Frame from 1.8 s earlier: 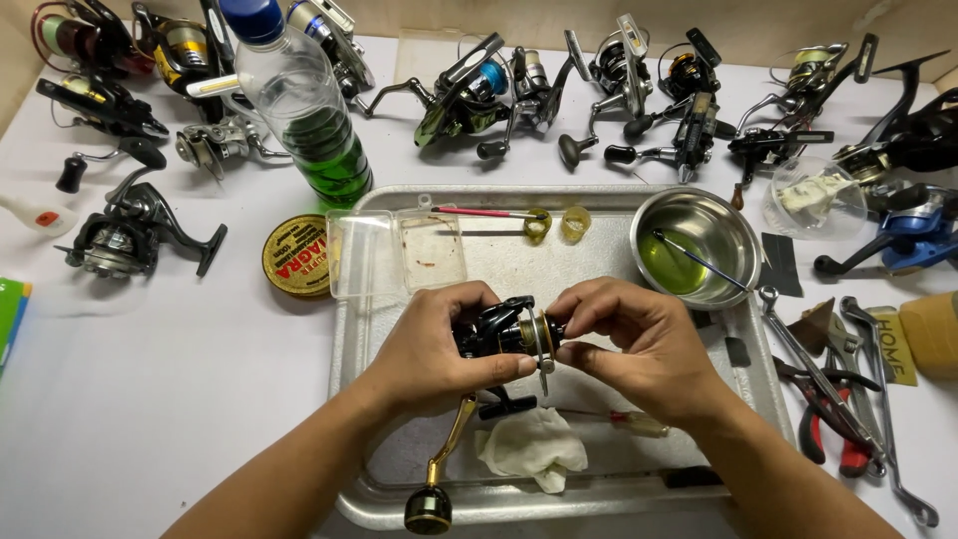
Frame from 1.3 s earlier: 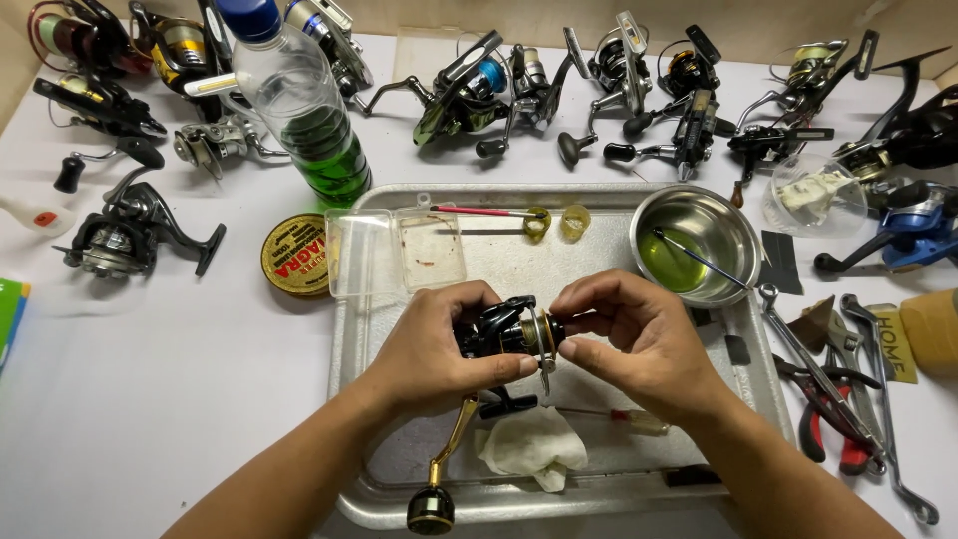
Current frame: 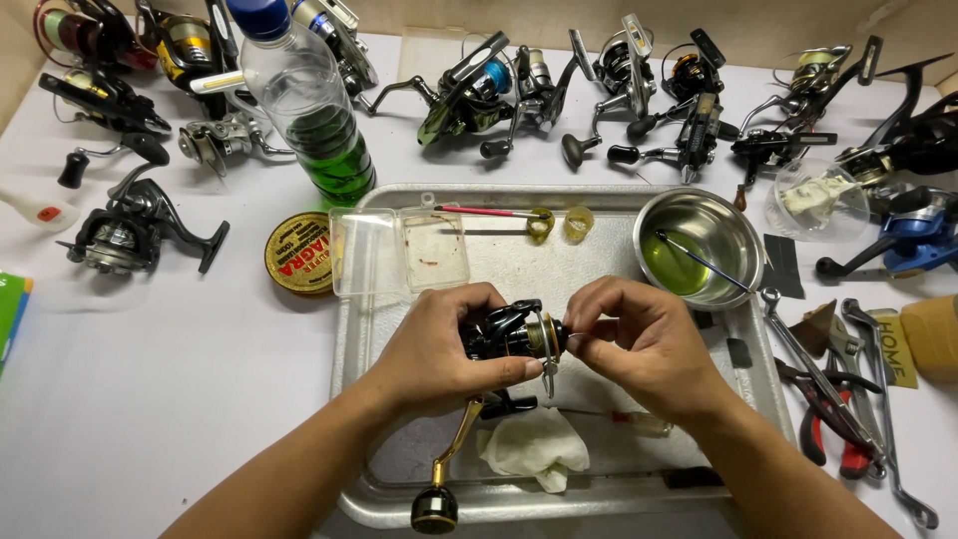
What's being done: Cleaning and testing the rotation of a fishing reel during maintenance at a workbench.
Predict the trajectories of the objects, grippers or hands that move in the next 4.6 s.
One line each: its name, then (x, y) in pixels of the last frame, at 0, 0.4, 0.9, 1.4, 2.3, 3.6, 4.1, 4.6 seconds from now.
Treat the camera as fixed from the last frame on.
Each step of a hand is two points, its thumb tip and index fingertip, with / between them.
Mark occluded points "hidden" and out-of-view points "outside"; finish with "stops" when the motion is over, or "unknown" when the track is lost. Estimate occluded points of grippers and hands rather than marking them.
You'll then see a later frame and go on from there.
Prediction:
right hand: (567, 342)/(577, 328) (570, 326)/(567, 317) (563, 344)/(578, 344) (568, 336)/(564, 328) (563, 344)/(561, 318) (574, 328)/(569, 326) (577, 352)/(587, 346) (570, 330)/(571, 324)

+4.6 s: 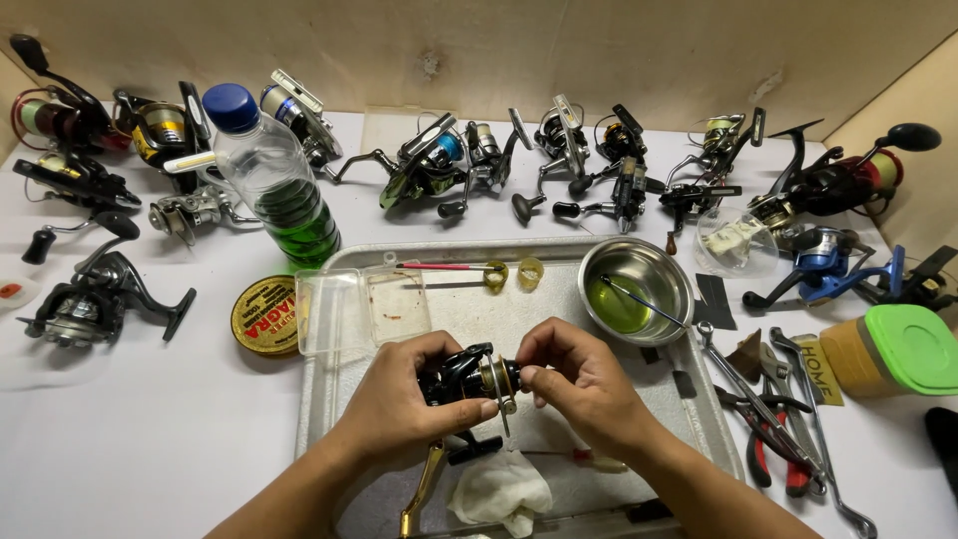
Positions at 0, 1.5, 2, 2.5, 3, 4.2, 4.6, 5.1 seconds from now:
right hand: (521, 372)/(522, 367) (525, 386)/(534, 384) (518, 375)/(521, 371) (528, 377)/(534, 382) (521, 386)/(537, 387) (518, 378)/(528, 376) (519, 374)/(524, 373) (527, 371)/(541, 377)

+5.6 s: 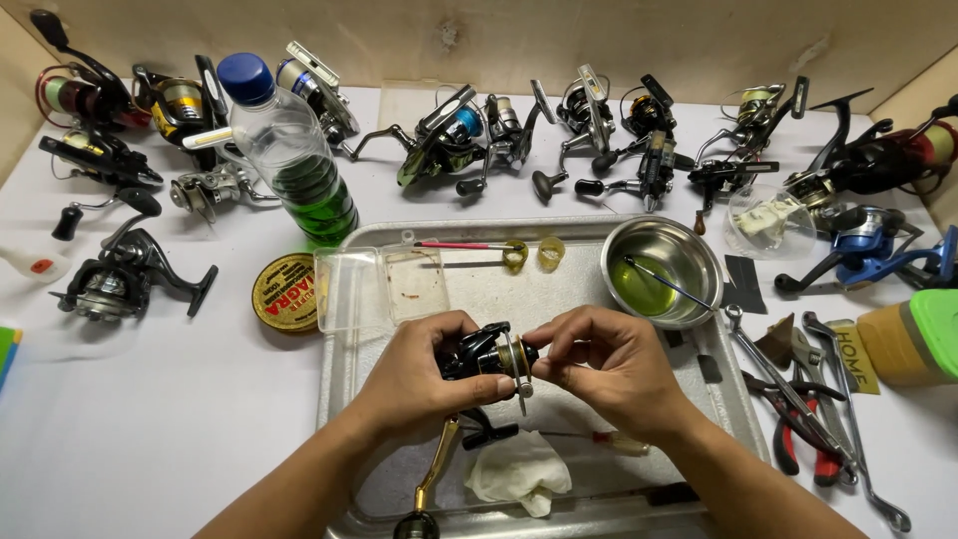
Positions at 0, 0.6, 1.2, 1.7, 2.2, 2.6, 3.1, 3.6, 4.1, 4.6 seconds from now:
right hand: (536, 372)/(551, 361) (554, 366)/(550, 358) (537, 367)/(541, 356) (538, 363)/(535, 351) (547, 355)/(537, 352) (531, 367)/(538, 358) (535, 351)/(532, 354) (537, 349)/(531, 353) (533, 371)/(558, 372) (536, 359)/(534, 352)

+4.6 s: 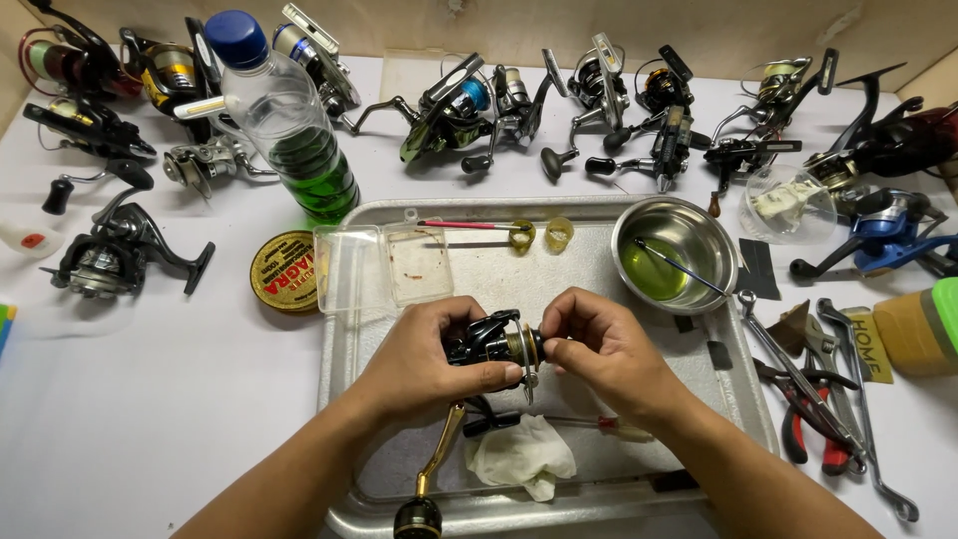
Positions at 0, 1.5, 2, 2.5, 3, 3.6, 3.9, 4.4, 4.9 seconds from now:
right hand: (543, 342)/(541, 335) (539, 347)/(553, 337) (552, 344)/(555, 346) (544, 346)/(545, 330) (544, 346)/(551, 329) (553, 347)/(557, 349) (544, 336)/(539, 333) (541, 352)/(549, 343) (550, 335)/(544, 331)

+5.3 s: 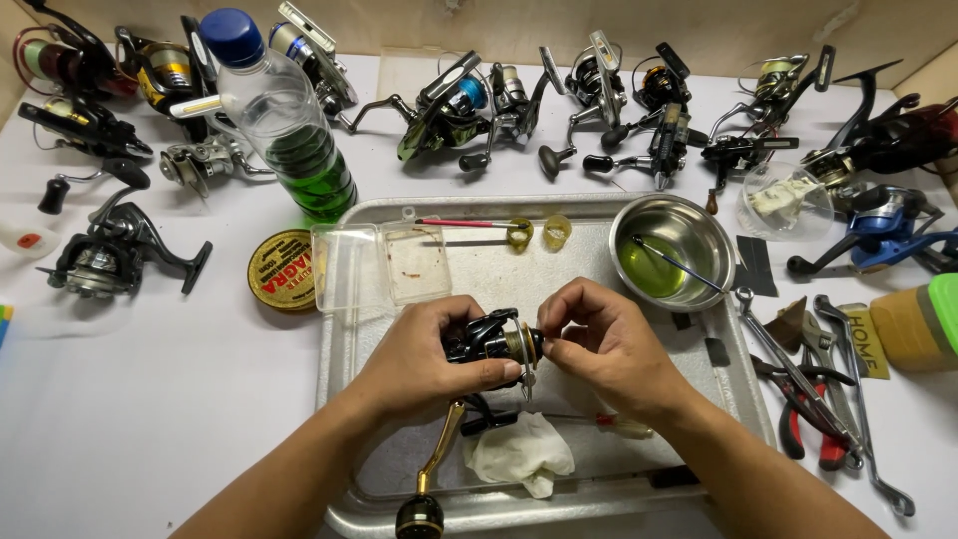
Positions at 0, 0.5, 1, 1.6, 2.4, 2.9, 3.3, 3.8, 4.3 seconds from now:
right hand: (539, 345)/(547, 327) (553, 336)/(546, 329) (539, 351)/(543, 331) (550, 330)/(539, 329) (540, 348)/(546, 332) (544, 349)/(560, 350) (544, 333)/(536, 329) (538, 348)/(545, 332) (544, 352)/(555, 354)

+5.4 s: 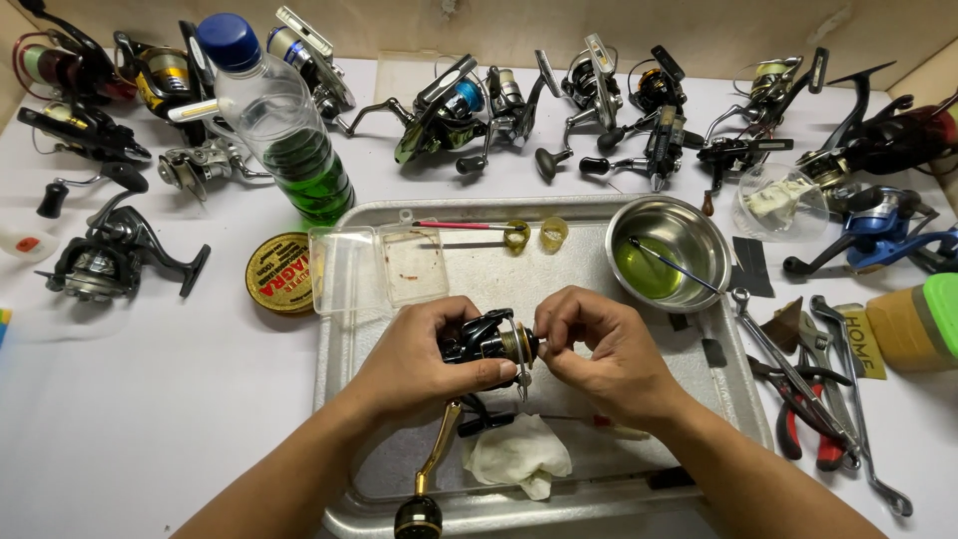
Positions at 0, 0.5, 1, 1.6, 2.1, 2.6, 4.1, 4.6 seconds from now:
black and gold spinning reel: (484, 343) (484, 337) (485, 351) (486, 362) (486, 354) (485, 357) (474, 348) (475, 346)
round black drag knob: (536, 344) (537, 336) (541, 346) (550, 355) (544, 352) (540, 362) (546, 352) (568, 326)
left hand: (510, 368)/(483, 348) (510, 362)/(481, 349) (511, 359)/(485, 362) (516, 399)/(490, 354) (517, 388)/(492, 344) (516, 376)/(494, 354) (507, 350)/(493, 341) (503, 324)/(500, 333)
right hand: (536, 349)/(554, 348) (547, 332)/(541, 331) (550, 354)/(557, 348) (543, 334)/(538, 335) (539, 347)/(542, 334) (541, 361)/(563, 352) (553, 350)/(564, 336) (579, 316)/(566, 301)

